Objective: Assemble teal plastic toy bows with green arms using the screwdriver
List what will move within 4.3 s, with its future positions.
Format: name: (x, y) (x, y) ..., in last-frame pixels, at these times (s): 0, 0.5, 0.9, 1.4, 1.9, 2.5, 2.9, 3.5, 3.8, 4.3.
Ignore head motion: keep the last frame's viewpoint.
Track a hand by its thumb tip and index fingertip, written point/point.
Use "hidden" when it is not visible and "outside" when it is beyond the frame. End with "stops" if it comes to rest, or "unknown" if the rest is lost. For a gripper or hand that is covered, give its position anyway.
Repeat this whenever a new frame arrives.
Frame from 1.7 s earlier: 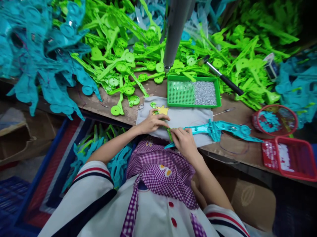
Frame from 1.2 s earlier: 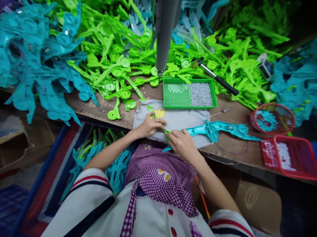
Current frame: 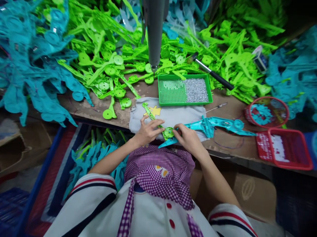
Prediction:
teal toy bow body: (206, 126) (206, 126) (208, 126) (208, 125) (209, 125) (209, 123) (209, 122) (207, 122) (207, 121) (213, 122)
green arm half with wiring: (158, 125) (158, 123) (157, 122) (156, 119) stops
left hand: (159, 130)/(164, 130) (158, 129)/(165, 131) (166, 131)/(176, 132) (167, 134)/(176, 132) stops
right hand: (174, 130)/(173, 131) (180, 131)/(182, 134) (180, 132)/(180, 134) (187, 130)/(187, 131) (187, 129)/(188, 130) (196, 126)/(198, 128) (195, 123)/(194, 123) (192, 123)/(194, 128) (193, 123)/(193, 126) (199, 122)/(198, 120)

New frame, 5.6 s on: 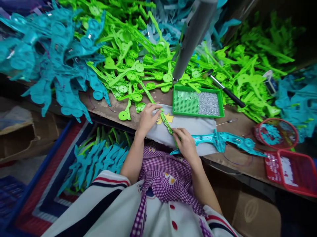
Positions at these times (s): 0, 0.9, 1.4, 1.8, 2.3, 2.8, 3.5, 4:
left hand: (160, 111)/(162, 108) (169, 132)/(172, 130) (169, 131)/(172, 130) (169, 132)/(171, 131) (169, 132)/(171, 130) (159, 124)/(160, 122) (164, 120)/(169, 117) (163, 118)/(168, 118)
right hand: (174, 134)/(170, 129) (173, 134)/(171, 132) (174, 134)/(172, 133) (173, 134)/(172, 133) (173, 133)/(172, 134) (176, 132)/(174, 130) (169, 124)/(168, 125) (168, 123)/(168, 125)

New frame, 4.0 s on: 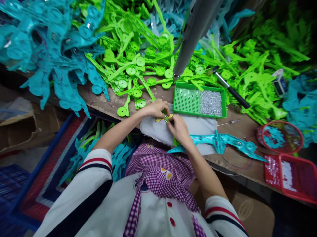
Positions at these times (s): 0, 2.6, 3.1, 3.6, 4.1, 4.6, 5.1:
green arm half with wiring: (167, 119) (169, 124) (172, 128) stops
green arm half with disc: hidden hidden hidden hidden (145, 104) (136, 106) (142, 106)
left hand: (163, 116)/(168, 115) (172, 135)/(178, 129) (154, 86)/(157, 81) (155, 100)/(162, 98) (149, 118)/(148, 108) (127, 124)/(127, 124) (135, 122)/(136, 123)
right hand: (168, 121)/(168, 123) (191, 142)/(189, 142) (183, 143)/(180, 144) (180, 139)/(177, 142) (185, 117)/(181, 118) (180, 133)/(178, 127) (173, 134)/(172, 127)

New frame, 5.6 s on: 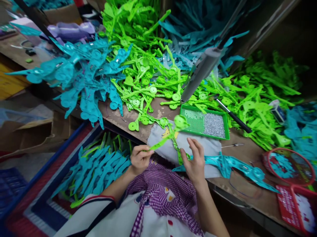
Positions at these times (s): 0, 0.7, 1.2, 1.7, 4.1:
green arm half with disc: (167, 138) (186, 142) (194, 137) (166, 141) (161, 103)
left hand: (152, 150)/(152, 153) (165, 124)/(168, 120) (156, 132)/(158, 128) (169, 137)/(162, 129) (151, 63)/(147, 56)
right hand: (183, 149)/(188, 137) (194, 162)/(193, 158) (200, 153)/(200, 150) (173, 165)/(167, 155) (199, 131)/(193, 129)

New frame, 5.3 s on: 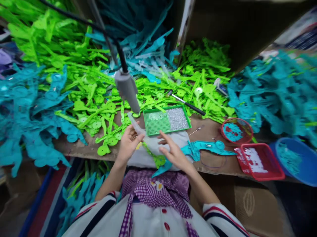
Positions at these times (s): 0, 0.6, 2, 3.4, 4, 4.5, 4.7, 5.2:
green arm half with wiring: (153, 154) (153, 154) (149, 152) (148, 152) (145, 152) stops
translucent plastic insert: (139, 130) (140, 145) (142, 146) hidden hidden hidden hidden hidden
left hand: (144, 135)/(139, 124) (143, 150)/(137, 142) (147, 149)/(140, 141) (142, 144)/(142, 138) (125, 132)/(126, 133) (114, 128)/(113, 123) (91, 122)/(91, 119) (128, 111)/(129, 109)
right hand: (162, 148)/(160, 134) (166, 150)/(163, 147) (161, 149)/(159, 148) (147, 134)/(143, 129) (150, 149)/(148, 148) (149, 149)/(148, 143) (149, 150)/(146, 145) (144, 152)/(144, 149)

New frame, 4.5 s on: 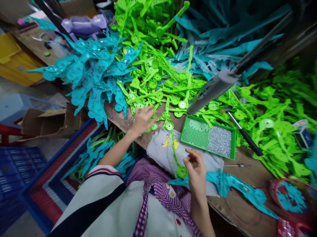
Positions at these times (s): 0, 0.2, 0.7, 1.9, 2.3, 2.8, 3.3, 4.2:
green arm cover: hidden hidden hidden (176, 137) (174, 150) (175, 157) stops
left hand: (156, 117)/(156, 112) (139, 101)/(139, 98) (173, 107)/(175, 105) unknown
right hand: (183, 156)/(184, 150) (182, 157)/(180, 151) (179, 157)/(178, 153) (181, 182)/(178, 157) (176, 186)/(179, 167) (182, 184)/(180, 169) (179, 180)/(178, 165) (181, 177)/(176, 166)

